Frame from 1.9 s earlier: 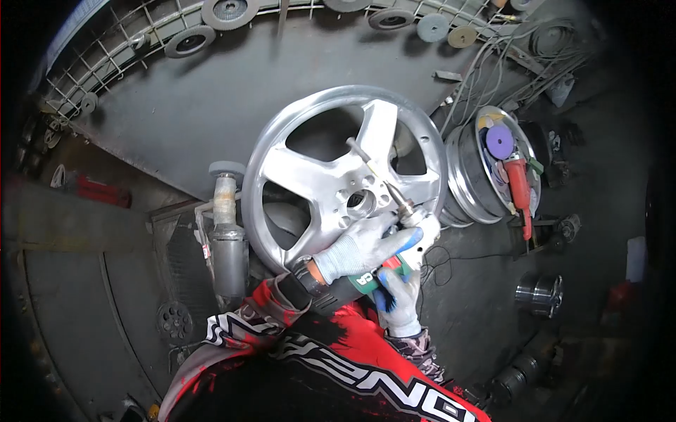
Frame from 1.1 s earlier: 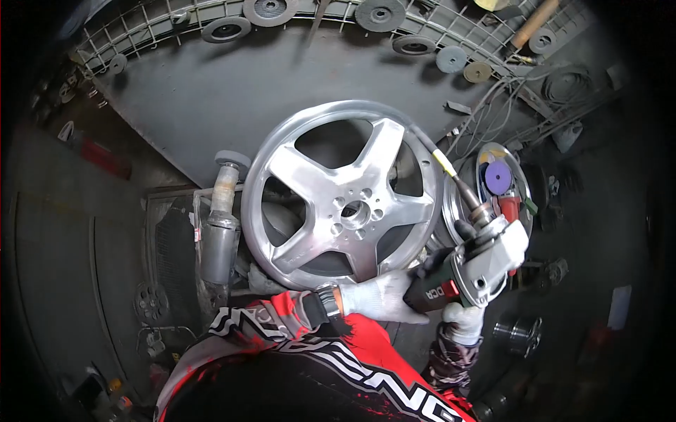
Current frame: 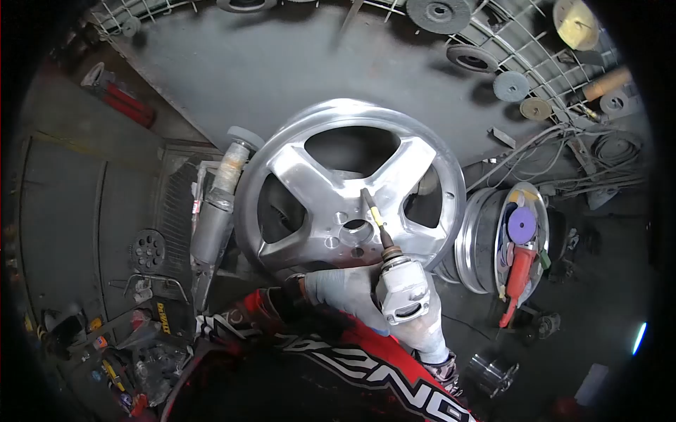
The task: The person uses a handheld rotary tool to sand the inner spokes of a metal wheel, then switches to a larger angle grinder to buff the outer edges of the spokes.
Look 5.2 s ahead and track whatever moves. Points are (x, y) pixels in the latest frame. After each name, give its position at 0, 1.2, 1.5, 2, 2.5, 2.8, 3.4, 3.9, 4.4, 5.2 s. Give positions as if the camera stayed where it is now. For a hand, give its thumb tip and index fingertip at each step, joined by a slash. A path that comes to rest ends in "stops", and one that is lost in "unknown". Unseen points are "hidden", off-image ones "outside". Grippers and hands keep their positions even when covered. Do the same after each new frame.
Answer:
left hand: (387, 329)/(419, 284) (341, 296)/(381, 266) (355, 284)/(397, 267) (353, 291)/(392, 271) (339, 297)/(382, 273) (352, 291)/(398, 264) (352, 295)/(397, 267) (338, 298)/(383, 273) stops
right hand: (378, 307)/(393, 271) (345, 288)/(365, 251) (360, 296)/(385, 258) (350, 300)/(387, 252) (343, 293)/(375, 241) (352, 297)/(380, 255) (351, 295)/(379, 249) (340, 296)/(374, 242) stops

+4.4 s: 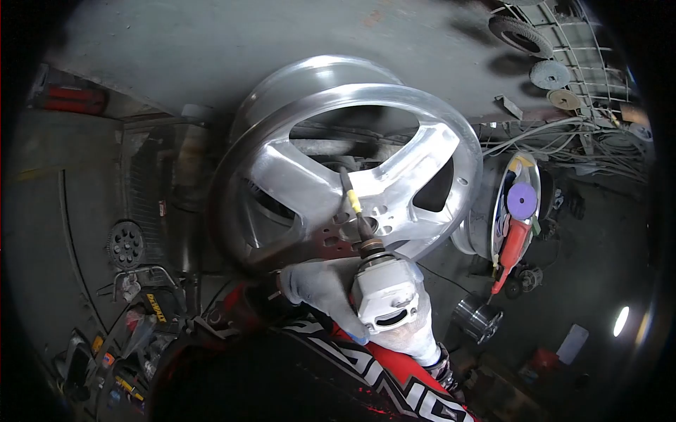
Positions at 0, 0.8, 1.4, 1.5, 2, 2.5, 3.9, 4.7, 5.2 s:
left hand: (361, 339)/(403, 297) (363, 340)/(404, 298) (360, 340)/(404, 295) (360, 343)/(405, 296) (363, 339)/(407, 296) (375, 339)/(417, 297) (355, 351)/(397, 307) unknown
right hand: (356, 319)/(386, 259) (356, 319)/(390, 259) (356, 321)/(389, 256) (355, 322)/(388, 258) (360, 317)/(389, 265) (370, 319)/(391, 277) (353, 327)/(382, 269) (353, 326)/(381, 272) (364, 320)/(402, 273)

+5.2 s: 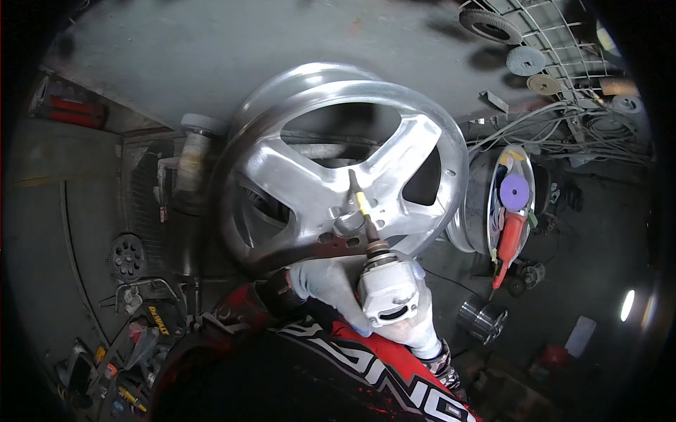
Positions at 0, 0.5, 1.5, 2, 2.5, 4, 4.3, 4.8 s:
left hand: (362, 333)/(403, 292) (349, 338)/(389, 298) (344, 336)/(383, 301) (363, 330)/(402, 291) (353, 332)/(394, 292) (346, 329)/(387, 284) (346, 329)/(387, 281) (347, 328)/(391, 278)
right hand: (360, 311)/(394, 259) (347, 322)/(372, 265) (343, 321)/(366, 266) (355, 312)/(382, 264) (349, 316)/(373, 261) (343, 313)/(365, 259) (343, 310)/(362, 256) (347, 310)/(372, 253)

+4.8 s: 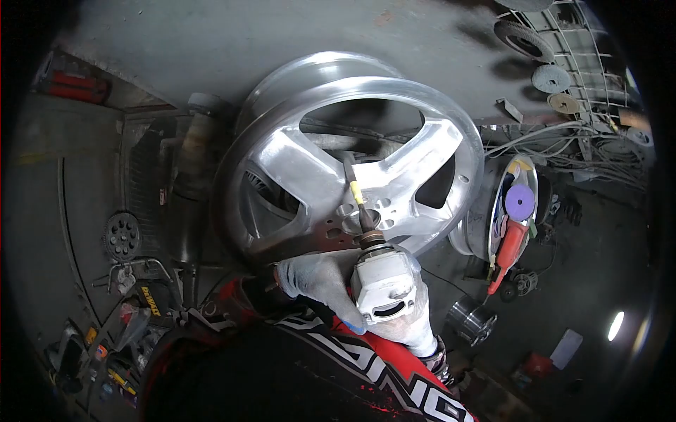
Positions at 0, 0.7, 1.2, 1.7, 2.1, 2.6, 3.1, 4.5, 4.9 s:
left hand: (357, 331)/(402, 283) (370, 326)/(409, 278) (364, 328)/(407, 281) (368, 325)/(411, 275) (362, 326)/(407, 280) (366, 323)/(410, 280) (359, 326)/(401, 284) (369, 324)/(411, 281) (355, 333)/(399, 286)
right hand: (354, 311)/(384, 256) (362, 307)/(394, 253) (358, 310)/(395, 250) (360, 306)/(399, 248) (357, 306)/(393, 247) (358, 308)/(397, 247) (354, 306)/(393, 248) (364, 304)/(402, 250) (351, 312)/(385, 250)

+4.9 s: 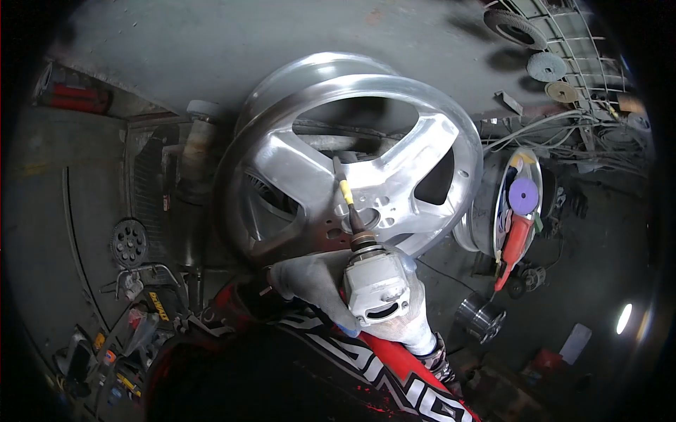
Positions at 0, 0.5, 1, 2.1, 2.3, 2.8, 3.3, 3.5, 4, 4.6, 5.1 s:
left hand: (352, 332)/(397, 285) (364, 329)/(408, 287) (350, 335)/(398, 294) (343, 344)/(391, 301) (336, 340)/(380, 292) (338, 339)/(383, 295) (338, 339)/(387, 296) (345, 342)/(395, 297) (345, 334)/(389, 290) (355, 333)/(400, 289) (352, 341)/(395, 289)
right hand: (350, 311)/(382, 249) (359, 308)/(393, 254) (352, 314)/(381, 255) (345, 320)/(375, 267) (340, 321)/(364, 269) (342, 323)/(367, 273) (342, 323)/(364, 274) (345, 321)/(368, 273) (341, 318)/(364, 271) (350, 315)/(379, 269) (343, 322)/(366, 267)

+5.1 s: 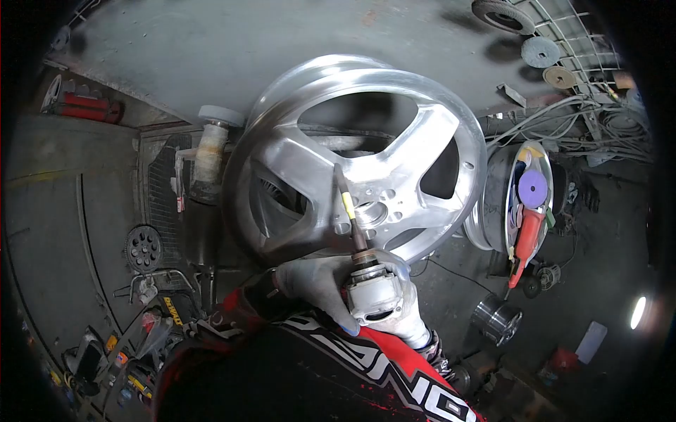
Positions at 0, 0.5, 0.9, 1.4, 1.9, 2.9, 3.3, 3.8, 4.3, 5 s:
left hand: (358, 329)/(402, 278) (379, 322)/(421, 283) (365, 328)/(402, 291) (374, 323)/(413, 282) (370, 325)/(411, 281) (383, 318)/(428, 268) (362, 323)/(405, 273) (383, 311)/(428, 262) (377, 312)/(422, 259) (368, 312)/(412, 258)
right hand: (352, 316)/(374, 259) (369, 305)/(398, 255) (358, 314)/(383, 254) (368, 306)/(395, 257) (366, 308)/(393, 252) (379, 305)/(409, 251) (364, 308)/(391, 242) (377, 299)/(406, 243) (372, 300)/(404, 239) (365, 300)/(393, 239)

